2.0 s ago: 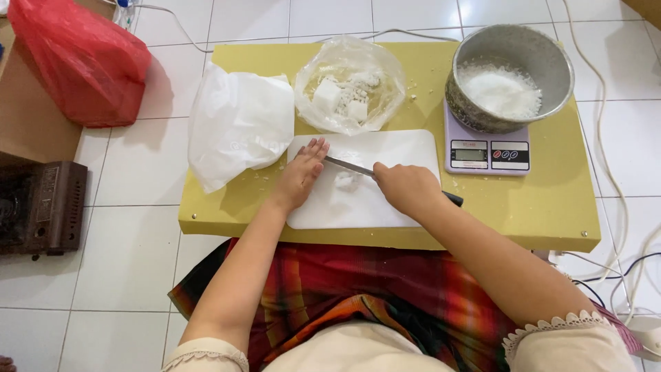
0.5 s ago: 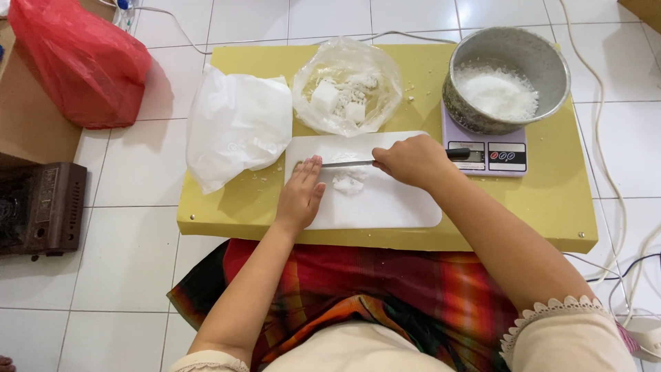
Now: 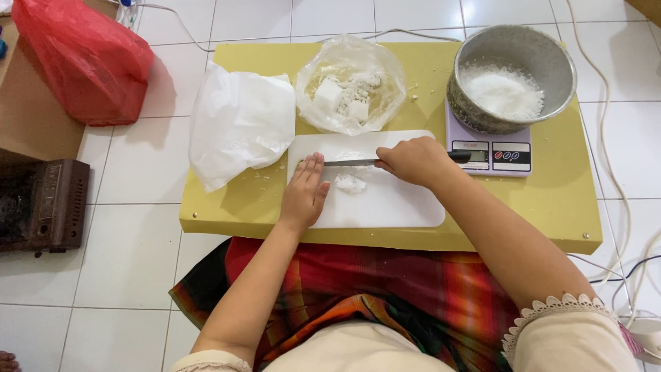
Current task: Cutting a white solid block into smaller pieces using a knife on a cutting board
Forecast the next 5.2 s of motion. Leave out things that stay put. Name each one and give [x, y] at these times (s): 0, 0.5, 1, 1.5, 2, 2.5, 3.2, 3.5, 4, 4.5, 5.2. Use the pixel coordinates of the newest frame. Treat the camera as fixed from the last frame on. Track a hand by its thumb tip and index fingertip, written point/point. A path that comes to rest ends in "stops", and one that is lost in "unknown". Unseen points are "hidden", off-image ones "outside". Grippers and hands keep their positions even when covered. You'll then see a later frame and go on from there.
black-handled knife: [375, 162] [373, 154] [373, 160] [373, 175] [371, 187] [372, 183] [376, 168] [375, 170] [376, 178] stops
left hand: [330, 183]/[324, 159] [329, 182]/[320, 160] [326, 180]/[320, 160] [323, 177]/[323, 157] [319, 173]/[326, 156] [320, 177]/[325, 161] [326, 185]/[324, 163] stops
right hand: [382, 162]/[380, 155] [376, 156]/[376, 149] [376, 164]/[380, 160] [378, 180]/[384, 177] [376, 193]/[385, 195] [379, 183]/[385, 184] [380, 168]/[382, 163] [380, 173]/[384, 168] [382, 181]/[388, 178] stops

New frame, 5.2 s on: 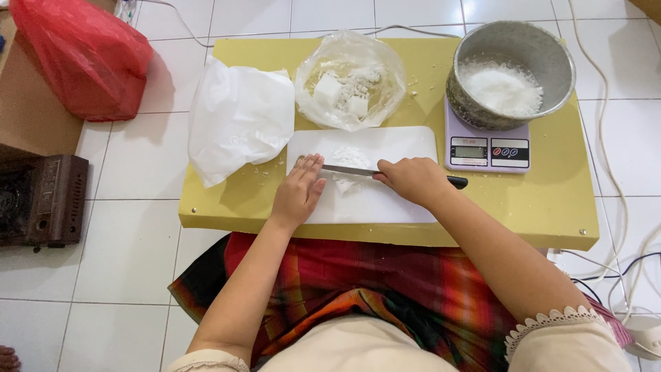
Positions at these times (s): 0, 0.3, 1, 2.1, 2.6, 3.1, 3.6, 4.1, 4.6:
black-handled knife: [376, 174] [371, 188] [382, 156] [380, 155] [376, 150] [379, 159] [375, 160] [376, 162] [378, 170]
left hand: [326, 182]/[324, 161] [315, 189]/[315, 169] [334, 176]/[331, 156] [334, 183]/[330, 160] [335, 184]/[327, 162] [332, 180]/[329, 157] [338, 201]/[327, 178] [335, 201]/[327, 176] [332, 202]/[327, 177]
right hand: [381, 176]/[389, 175] [373, 191]/[380, 190] [385, 156]/[385, 151] [383, 156]/[384, 150] [379, 152]/[381, 145] [381, 163]/[382, 157] [376, 164]/[384, 155] [376, 165]/[381, 159] [383, 171]/[382, 164]

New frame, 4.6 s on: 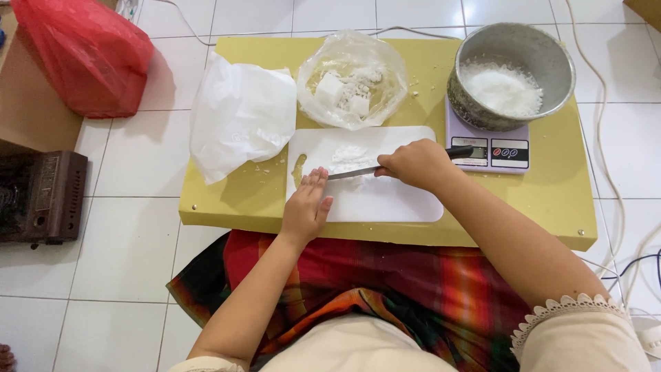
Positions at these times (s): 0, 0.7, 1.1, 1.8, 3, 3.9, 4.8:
black-handled knife: [379, 168] [383, 183] [384, 160] [382, 171] [377, 158] [375, 178] [359, 192]
left hand: [333, 200]/[328, 175] [343, 228]/[334, 199] [338, 190]/[332, 166] [330, 184]/[334, 162] [335, 181]/[326, 159] [315, 171]/[329, 155] [312, 162]/[329, 153]
right hand: [384, 170]/[382, 163] [387, 186]/[400, 178] [384, 164]/[399, 163] [385, 175]/[396, 174] [379, 161]/[382, 157] [383, 182]/[385, 180] [372, 202]/[369, 194]

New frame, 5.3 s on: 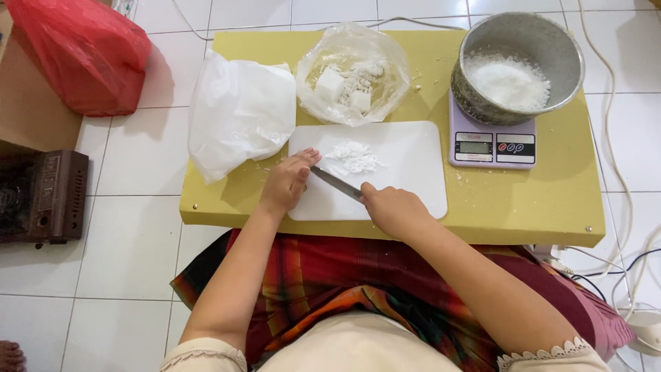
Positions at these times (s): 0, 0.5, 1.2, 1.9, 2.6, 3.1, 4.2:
black-handled knife: [362, 197] [396, 146] [389, 159] [383, 159] [379, 164] [376, 159] [375, 166]
left hand: [305, 169]/[322, 159] [317, 174]/[324, 148] [327, 180]/[332, 156] [324, 173]/[327, 156] [324, 172]/[323, 152] [319, 178]/[322, 157] [324, 187]/[325, 170]
right hand: [370, 200]/[371, 200] [404, 148]/[402, 146] [397, 158]/[389, 156] [397, 160]/[386, 155] [385, 167]/[381, 159] [379, 160]/[377, 153] [380, 169]/[377, 162]

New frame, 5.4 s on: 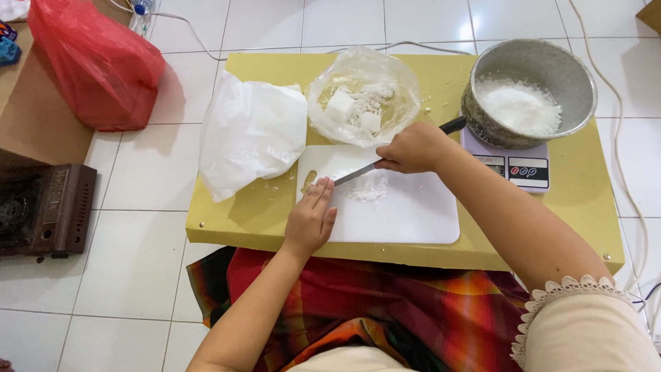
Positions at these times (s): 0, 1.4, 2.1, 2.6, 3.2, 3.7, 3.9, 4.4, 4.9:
black-handled knife: [376, 164] [395, 185] [395, 215] [397, 198] [385, 169] [385, 168] [385, 166] [385, 162] [379, 163]
left hand: [337, 209]/[335, 185] [347, 216]/[343, 195] [343, 207]/[351, 189] [349, 215]/[345, 196] [333, 185]/[334, 173] [333, 186]/[333, 172] [336, 187]/[334, 172] [338, 186]/[335, 172] [330, 193]/[330, 179]
right hand: [382, 165]/[391, 157] [400, 186]/[406, 179] [408, 226]/[409, 223] [406, 199]/[397, 189] [390, 171]/[387, 164] [389, 170]/[387, 164] [388, 169]/[389, 164] [386, 166]/[389, 160] [380, 165]/[390, 159]

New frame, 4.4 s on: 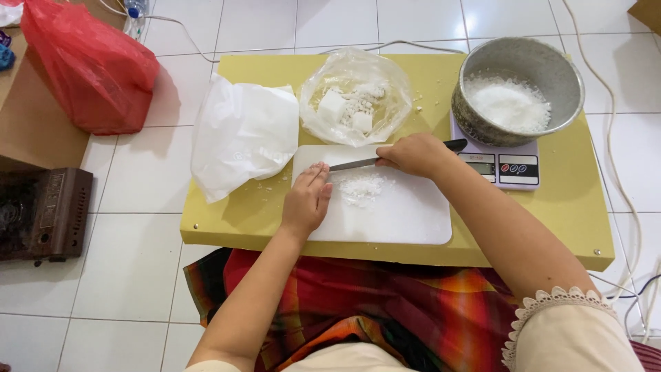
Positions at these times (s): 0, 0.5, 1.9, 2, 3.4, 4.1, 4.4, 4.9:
black-handled knife: [378, 160] [372, 161] [380, 182] [379, 171] [382, 180] [382, 187] [383, 195] [382, 198]
left hand: [331, 185]/[329, 170] [323, 191]/[324, 178] [322, 190]/[329, 179] [321, 187]/[328, 175] [325, 186]/[330, 173] [321, 190]/[332, 179] [328, 191]/[334, 180] [334, 211]/[331, 196]
right hand: [380, 164]/[383, 159] [374, 163]/[384, 157] [380, 185]/[387, 181] [383, 172]/[387, 168] [385, 183]/[392, 179] [383, 187]/[393, 186] [384, 197]/[394, 197] [386, 202]/[392, 198]

